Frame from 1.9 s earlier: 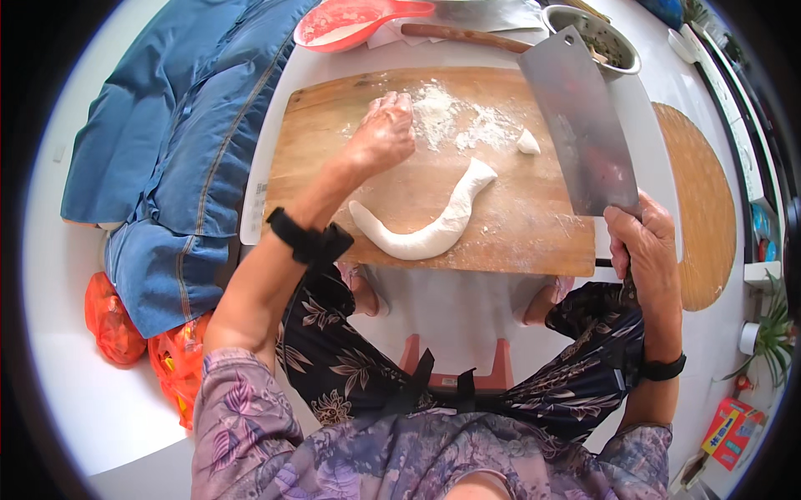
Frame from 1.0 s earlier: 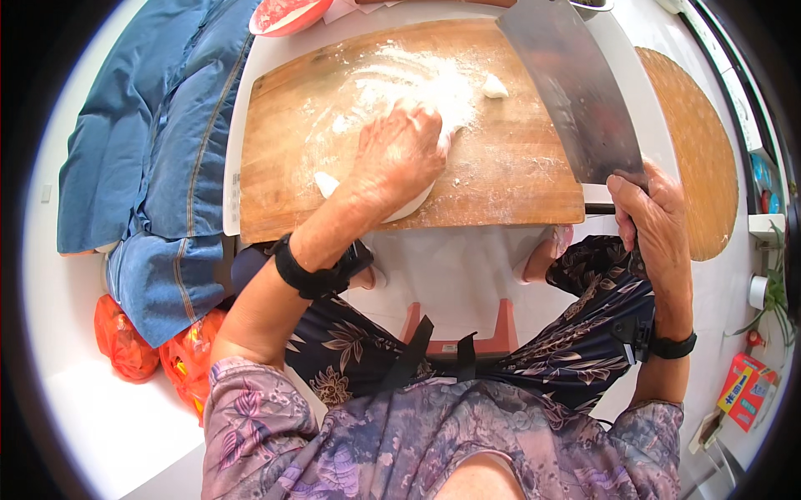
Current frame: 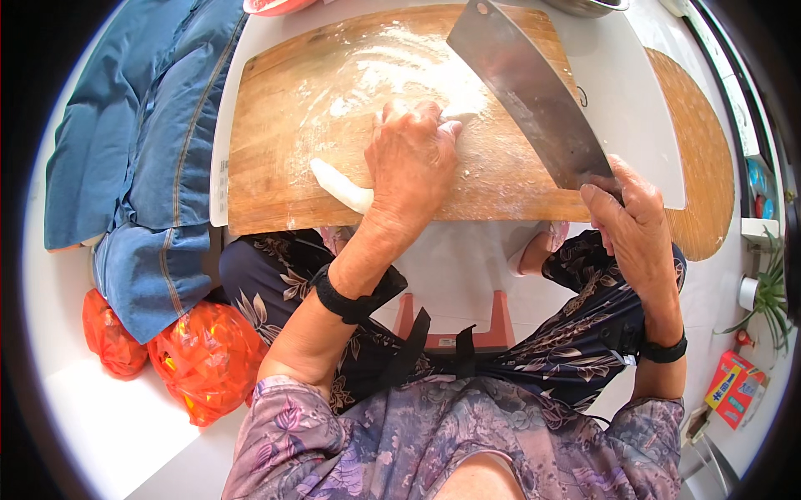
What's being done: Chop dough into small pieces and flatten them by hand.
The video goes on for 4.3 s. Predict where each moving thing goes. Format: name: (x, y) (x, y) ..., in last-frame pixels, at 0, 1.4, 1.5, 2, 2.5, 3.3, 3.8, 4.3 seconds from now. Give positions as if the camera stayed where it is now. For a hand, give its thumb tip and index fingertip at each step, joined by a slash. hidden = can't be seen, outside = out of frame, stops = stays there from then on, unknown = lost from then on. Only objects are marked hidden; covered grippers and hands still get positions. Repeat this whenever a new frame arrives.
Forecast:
steel cleaver: (538, 102) (447, 117) (441, 118) (445, 82) (430, 88) (429, 119) (414, 113) (423, 84)
long roll of white dough: (400, 190) (401, 213) (402, 214) (401, 202) (395, 204) (394, 205) (393, 208) (385, 200)
left hand: (451, 133)/(434, 126) (450, 157)/(450, 135) (449, 155)/(443, 135) (445, 157)/(432, 144) (439, 145)/(436, 133) (441, 152)/(451, 130) (452, 162)/(450, 149) (421, 149)/(415, 134)
right hand: (589, 193)/(587, 178) (544, 170)/(548, 162) (542, 166)/(545, 156) (524, 132)/(523, 111) (524, 155)/(526, 139) (529, 189)/(524, 170) (510, 159)/(509, 147) (509, 150)/(514, 136)

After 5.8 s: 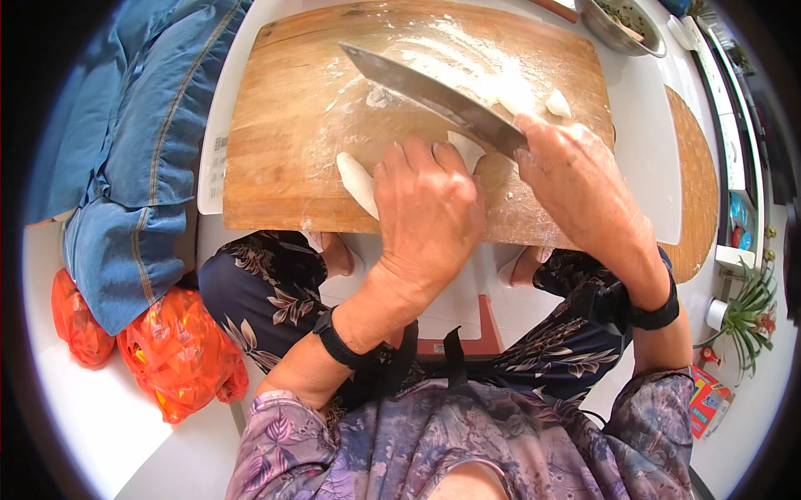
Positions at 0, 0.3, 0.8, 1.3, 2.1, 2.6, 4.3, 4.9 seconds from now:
steel cleaver: (444, 102) (444, 69) (427, 101) (428, 112) (440, 74) (410, 109) (379, 89) (378, 110)
long roll of white dough: (400, 200) (377, 184) (377, 191) (378, 194) (375, 177) (370, 180) (342, 170) (341, 173)
left hand: (459, 179)/(442, 167) (423, 143)/(418, 130) (445, 143)/(438, 132) (445, 162)/(443, 146) (422, 150)/(418, 129) (418, 147)/(416, 134) (402, 140)/(392, 123) (401, 147)/(401, 133)
right hand: (535, 157)/(532, 145) (521, 134)/(516, 97) (524, 174)/(522, 145) (528, 185)/(527, 172) (513, 152)/(509, 115) (512, 186)/(511, 168) (474, 153)/(475, 126) (475, 174)/(472, 152)

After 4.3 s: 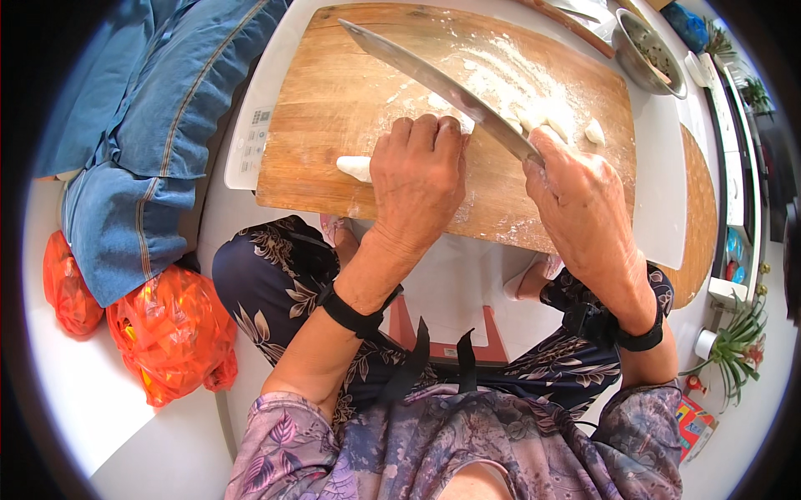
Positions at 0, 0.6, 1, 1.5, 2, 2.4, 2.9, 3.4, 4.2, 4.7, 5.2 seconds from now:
steel cleaver: (451, 91) (443, 111) (434, 115) (443, 86) (428, 104) (427, 109) (422, 110) (441, 76) (442, 72) (433, 91) (433, 101)
left hand: (455, 143)/(451, 125) (453, 150)/(457, 136) (454, 159)/(457, 149) (436, 146)/(435, 134) (428, 145)/(422, 130) (430, 143)/(425, 133) (427, 146)/(419, 136) (432, 166)/(408, 142) (438, 134)/(434, 116) (434, 138)/(436, 118) (436, 140)/(442, 124)
right hand: (531, 165)/(532, 141) (525, 185)/(524, 164) (524, 179)/(520, 161) (514, 150)/(514, 121) (519, 183)/(515, 156) (516, 186)/(510, 161) (503, 168)/(498, 136) (512, 124)/(516, 113) (519, 147)/(523, 115) (515, 168)/(517, 147) (514, 170)/(513, 147)

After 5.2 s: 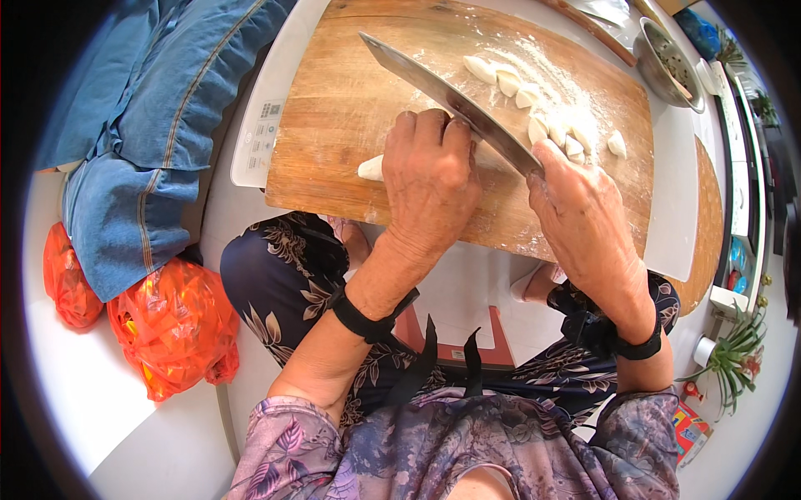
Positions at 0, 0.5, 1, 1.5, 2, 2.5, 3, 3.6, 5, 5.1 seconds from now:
steel cleaver: (458, 104) (432, 91) (486, 69) (459, 102) (462, 119) (455, 125) (449, 95) (436, 111) (447, 72) (446, 61)
long roll of white dough: (411, 152) (417, 155) (419, 148) (424, 162) (428, 162) (429, 164) (428, 155) (418, 146) (423, 135) (421, 125)
left hand: (458, 144)/(465, 128) (458, 149)/(457, 138) (448, 145)/(444, 136) (460, 152)/(462, 133) (465, 156)/(468, 147) (463, 165)/(469, 153) (457, 154)/(463, 138) (434, 137)/(432, 129) (442, 154)/(424, 132) (432, 137)/(421, 116)
right hand: (539, 182)/(538, 157) (515, 155)/(515, 125) (549, 168)/(548, 148) (546, 194)/(543, 169) (545, 208)/(544, 184) (548, 203)/(547, 189) (522, 168)/(522, 127) (527, 195)/(523, 167) (519, 140)/(520, 99) (516, 136)/(521, 91)

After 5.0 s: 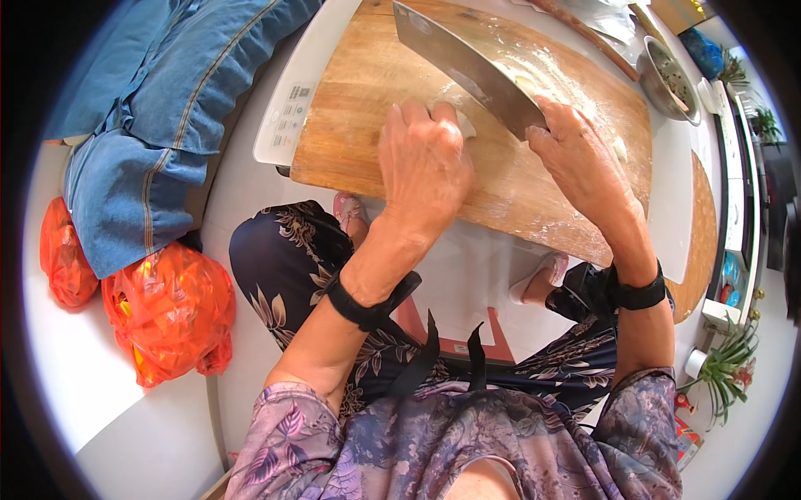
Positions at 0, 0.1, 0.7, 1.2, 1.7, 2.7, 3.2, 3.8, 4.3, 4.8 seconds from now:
steel cleaver: (473, 72) (474, 62) (463, 97) (463, 104) (444, 92) (439, 99) (435, 105) (455, 75) (451, 89) (432, 105)
long roll of white dough: (446, 129) (445, 119) (450, 135) (452, 137) (453, 139) (429, 129) (432, 125) (435, 121) (435, 129) (430, 138)
left hand: (461, 148)/(447, 127) (454, 131)/(445, 111) (460, 140)/(462, 126) (461, 143)/(467, 134) (455, 152)/(457, 132) (439, 137)/(428, 128) (437, 147)/(434, 135) (436, 136)/(426, 123) (435, 149)/(429, 133) (432, 142)/(430, 129)
right hand: (535, 138)/(536, 103) (532, 134)/(538, 96) (536, 174)/(538, 149) (532, 176)/(533, 149) (511, 157)/(509, 118) (515, 177)/(515, 150) (512, 169)/(509, 136) (514, 150)/(517, 116) (519, 167)/(526, 136) (512, 183)/(511, 157)

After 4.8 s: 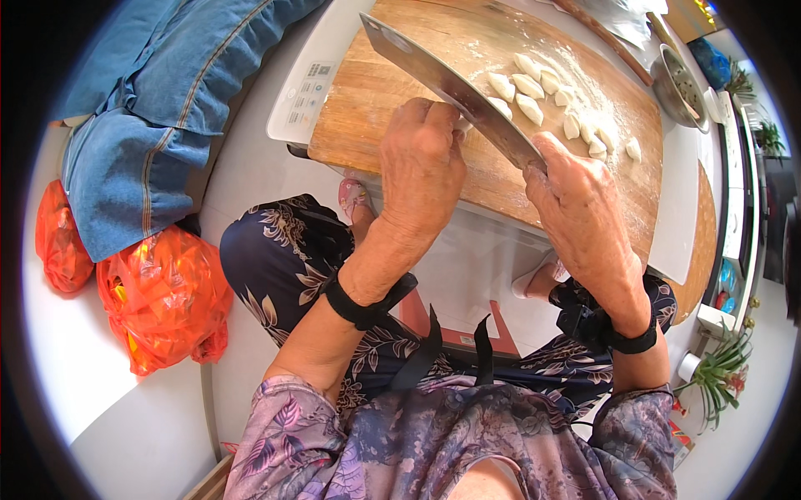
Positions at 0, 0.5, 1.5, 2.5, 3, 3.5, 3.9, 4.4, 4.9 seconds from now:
steel cleaver: (458, 91) (461, 102) (618, 93) (657, 112) (635, 104) (629, 104) stops
small white dough piece: hidden hidden (423, 99) (430, 101) (437, 104) (434, 79) (454, 89) (477, 102) (477, 102)
left hand: (453, 129)/(452, 116) (450, 142)/(461, 123) (404, 72)/(436, 76) (421, 92)/(424, 97) (464, 128)/(440, 104) (449, 97)/(430, 79) (559, 92)/(556, 81) (573, 63)/(568, 53) outside
right hand: (535, 176)/(535, 149) (538, 173)/(535, 147) (640, 167)/(638, 171) (674, 168)/(672, 165) (648, 152)/(654, 142) (644, 147)/(651, 132) (640, 150)/(647, 137) (634, 149)/(642, 137) (633, 153)/(644, 139)

